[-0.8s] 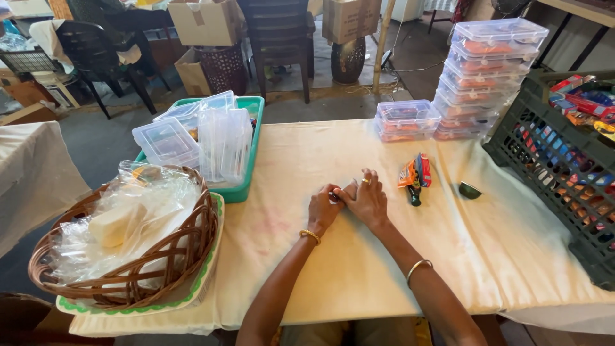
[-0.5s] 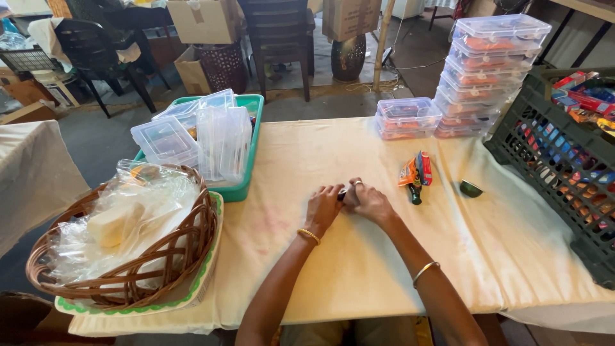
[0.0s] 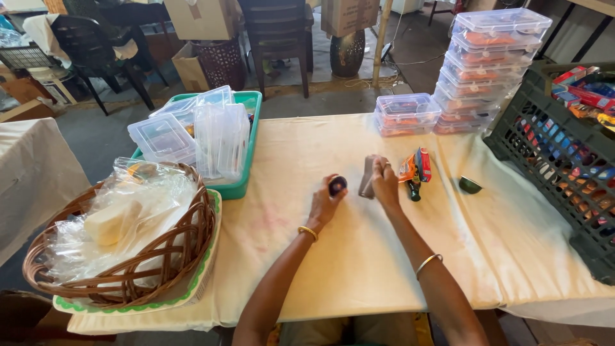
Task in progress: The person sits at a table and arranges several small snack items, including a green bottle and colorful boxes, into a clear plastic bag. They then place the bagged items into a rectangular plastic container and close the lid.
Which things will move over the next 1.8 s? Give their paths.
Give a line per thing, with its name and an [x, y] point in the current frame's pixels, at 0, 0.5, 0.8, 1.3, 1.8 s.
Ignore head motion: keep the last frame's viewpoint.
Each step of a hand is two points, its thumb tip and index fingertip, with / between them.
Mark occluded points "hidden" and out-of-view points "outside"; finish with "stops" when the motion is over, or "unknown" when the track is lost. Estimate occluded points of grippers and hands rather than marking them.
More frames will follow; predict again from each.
gray-brown sandpaper-like sheet: [368, 177] [361, 177] [355, 177] hidden hidden
left hand: [347, 189]/[338, 176] [331, 184]/[335, 172] [351, 196]/[361, 176] [345, 193]/[348, 176] [341, 193]/[342, 172]
right hand: [373, 164]/[372, 169] [325, 186]/[326, 167] [370, 162]/[347, 156] [343, 178]/[337, 156] [348, 176]/[342, 172]

